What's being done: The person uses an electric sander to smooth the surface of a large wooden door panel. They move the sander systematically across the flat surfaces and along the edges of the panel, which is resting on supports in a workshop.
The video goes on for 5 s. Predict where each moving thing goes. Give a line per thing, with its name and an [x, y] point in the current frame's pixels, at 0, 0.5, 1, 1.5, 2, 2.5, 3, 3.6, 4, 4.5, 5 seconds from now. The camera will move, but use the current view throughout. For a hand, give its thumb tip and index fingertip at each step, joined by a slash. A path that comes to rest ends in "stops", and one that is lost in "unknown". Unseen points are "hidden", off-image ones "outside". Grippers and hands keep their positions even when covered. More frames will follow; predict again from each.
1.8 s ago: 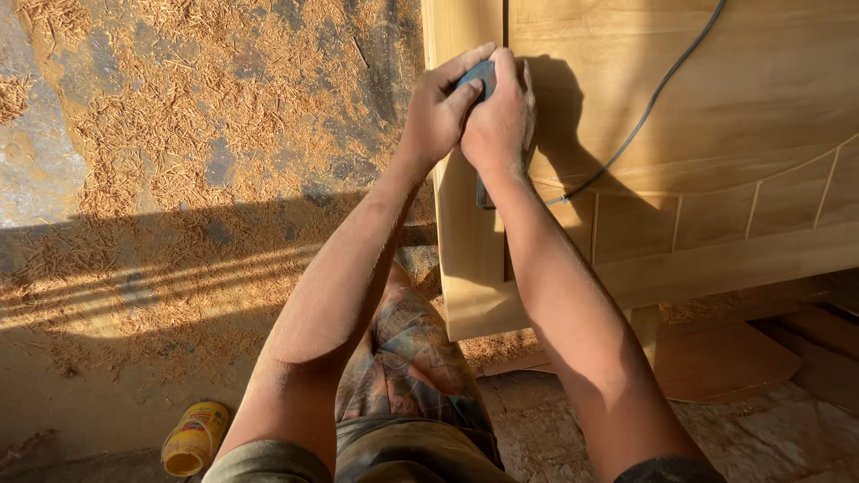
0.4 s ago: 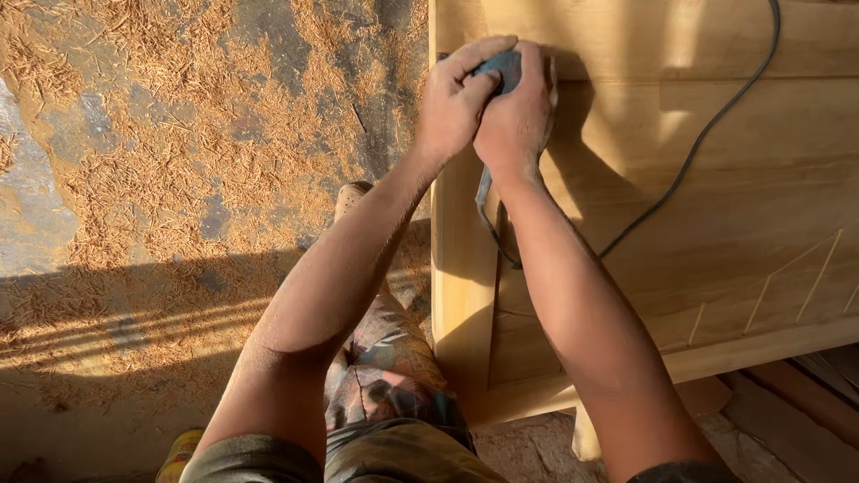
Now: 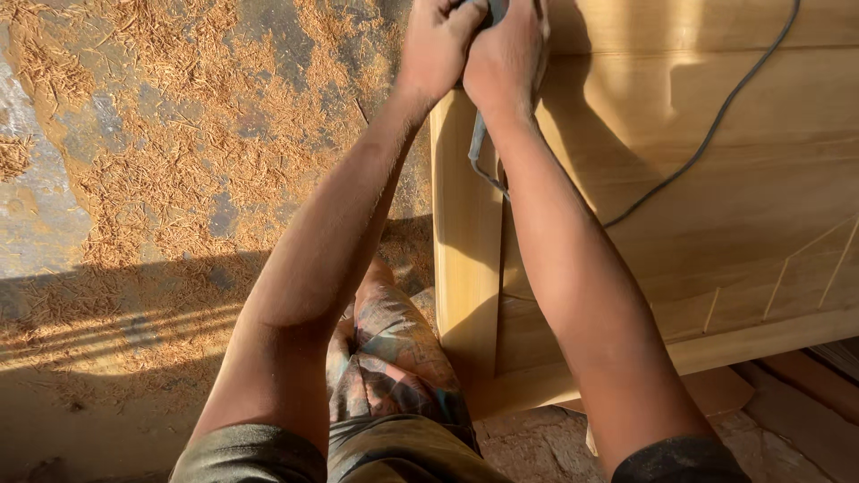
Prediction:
blue and black electric sander: [491, 13] [489, 346] [519, 181] outside outside outside outside [520, 293] outside outside outside
black power cord: [722, 113] [722, 113] [722, 113] [722, 113] [722, 113] [722, 113] [722, 113] [551, 24] outside outside outside
right hand: [496, 23]/[500, 15] [480, 349]/[511, 331] [495, 185]/[529, 156] outside outside outside outside/[623, 34] [501, 289]/[498, 327] outside/[482, 54] outside outside

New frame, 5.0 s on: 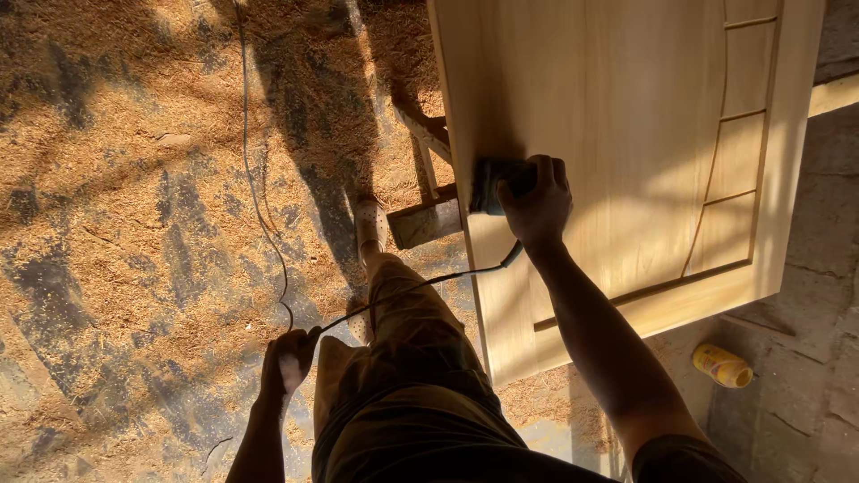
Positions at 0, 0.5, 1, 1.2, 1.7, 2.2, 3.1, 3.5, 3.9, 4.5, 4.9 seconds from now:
blue and black electric sander: [502, 185] [473, 128] [489, 371] [498, 413] [497, 292] [476, 151] [518, 331] [499, 169] outside [474, 214] [452, 73]
black power cord: [319, 331] [304, 308] [322, 388] [343, 400] [379, 305] [369, 282] [411, 349] [367, 245] [328, 153] [356, 232] [343, 164]
left hand: [319, 328]/[307, 347] [310, 312]/[301, 334] [334, 395]/[316, 408] [360, 408]/[344, 415] [390, 314]/[378, 331] [376, 289]/[371, 304] [423, 365]/[408, 370] [370, 249]/[364, 267] [338, 140]/[325, 169] [357, 229]/[344, 243] [341, 155]/[332, 178]
right hand: [506, 183]/[527, 165] [477, 125]/[500, 88] [488, 381]/[503, 363] [498, 421]/[513, 403] [497, 297]/[516, 279] [489, 135]/[510, 126] [525, 336]/[541, 322] [512, 167]/[526, 149] outside [474, 218]/[496, 195] [454, 75]/[476, 47]

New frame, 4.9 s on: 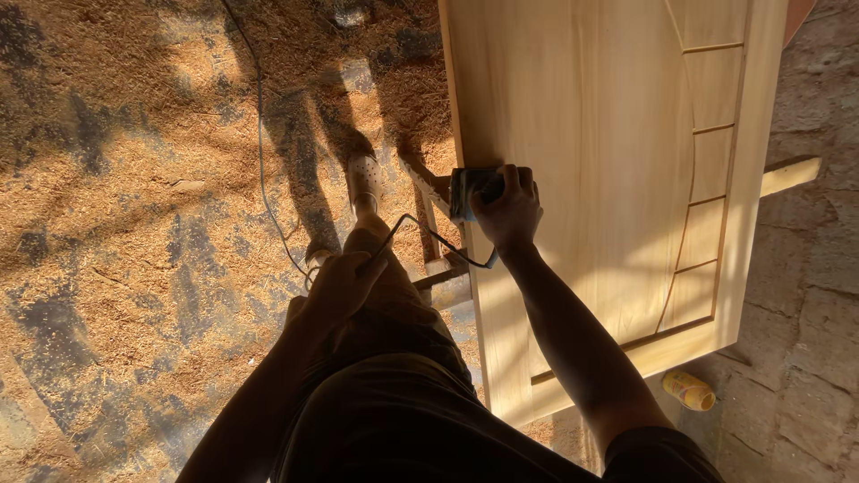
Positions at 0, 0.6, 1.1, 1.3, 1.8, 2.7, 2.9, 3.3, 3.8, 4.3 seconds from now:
blue and black electric sander: [476, 192] outside [484, 115] [492, 178] [486, 15] outside outside outside outside outside
black power cord: [376, 255] [371, 99] [400, 146] [422, 177] [378, 100] outside [357, 19] [359, 44] outside outside
left hand: [383, 263]/[373, 278] [386, 98]/[375, 121] [415, 147]/[401, 165] [439, 176]/[428, 182] [394, 97]/[384, 117] outside [374, 14]/[362, 47] [373, 46]/[359, 76] outside outside
right hand: [478, 193]/[498, 174] outside [485, 121]/[503, 95] [493, 186]/[512, 163] [494, 14]/outside outside outside outside outside outside

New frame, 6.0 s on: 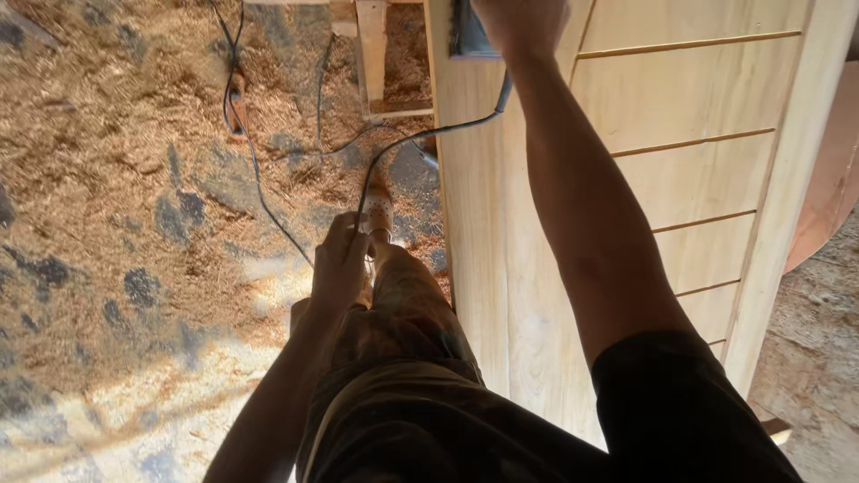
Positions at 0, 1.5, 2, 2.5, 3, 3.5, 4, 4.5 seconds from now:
blue and black electric sander: [471, 30] outside [461, 47] outside outside outside outside outside
black power cord: [357, 224] [382, 96] [389, 132] [354, 91] [344, 105] [346, 116] [359, 100] [359, 122]
left hand: [361, 240]/[364, 231] [378, 102]/[383, 117] [378, 136]/[383, 144] [345, 100]/[347, 118] [336, 114]/[338, 128] [338, 120]/[341, 134] [349, 103]/[353, 117] [347, 123]/[357, 133]
right hand: outside outside [456, 48]/[480, 13] outside outside outside outside outside

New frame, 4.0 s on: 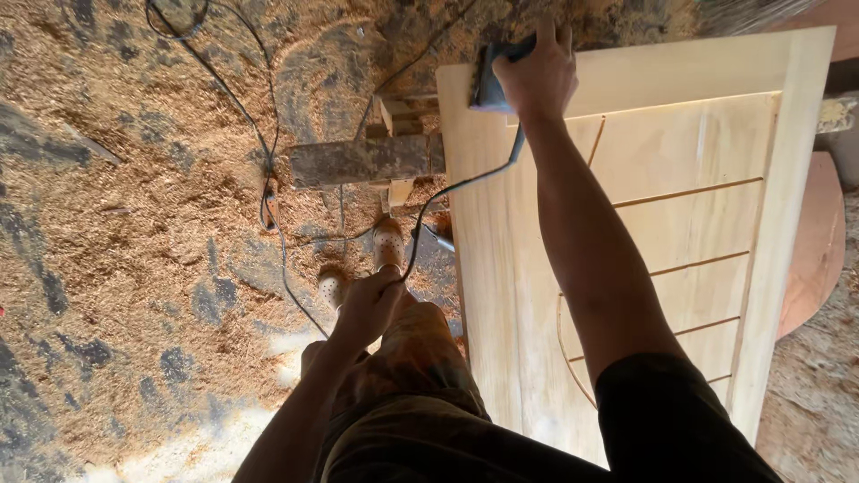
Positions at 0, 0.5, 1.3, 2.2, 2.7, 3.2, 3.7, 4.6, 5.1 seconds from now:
blue and black electric sander: [497, 75] [494, 97] [557, 278] [540, 193] [537, 176] [548, 296] [543, 210] [549, 241] [537, 159]
black power cord: [403, 279] [401, 290] [400, 338] [450, 331] [464, 337] [464, 357] [467, 335] [469, 345] [473, 353]
left hand: [396, 285]/[397, 292] [392, 294]/[399, 298] [395, 337]/[394, 338] [447, 340]/[446, 343] [463, 343]/[458, 346] [462, 361]/[456, 362] [463, 340]/[459, 342] [466, 349]/[462, 353] [469, 357]/[464, 358]
right hand: [505, 65]/[531, 37] [502, 86]/[531, 46] [561, 284]/[593, 262] [540, 197]/[559, 171] [542, 179]/[559, 151] [543, 306]/[559, 288] [541, 223]/[557, 200] [543, 251]/[560, 229] [541, 165]/[557, 138]

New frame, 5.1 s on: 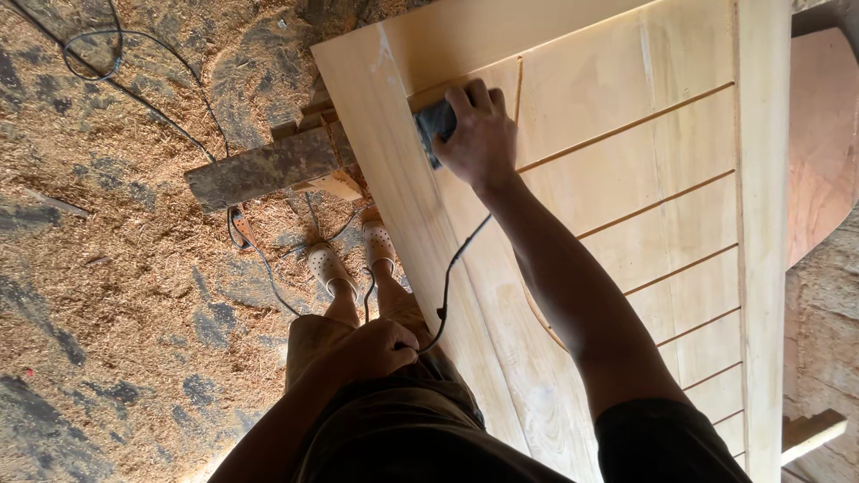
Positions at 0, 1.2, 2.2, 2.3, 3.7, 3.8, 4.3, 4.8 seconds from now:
blue and black electric sander: [436, 127] [508, 90] [474, 159] [481, 175] [468, 100] [440, 112] [506, 87] [441, 111]
black power cord: [419, 350] [425, 324] [513, 247] [509, 251] [440, 313] [441, 317] [435, 317] [429, 322]
left hand: [413, 356]/[411, 356] [422, 331]/[420, 335] [384, 280]/[387, 283] [388, 279]/[391, 282] [438, 316]/[437, 320] [437, 321]/[435, 326] [431, 322]/[430, 328] [427, 326]/[425, 331]
right hand: [444, 133]/[450, 99] [514, 94]/[529, 61] [476, 162]/[491, 124] [482, 182]/[495, 145] [476, 101]/[488, 67] [447, 113]/[456, 76] [516, 93]/[530, 51] [442, 107]/[458, 69]

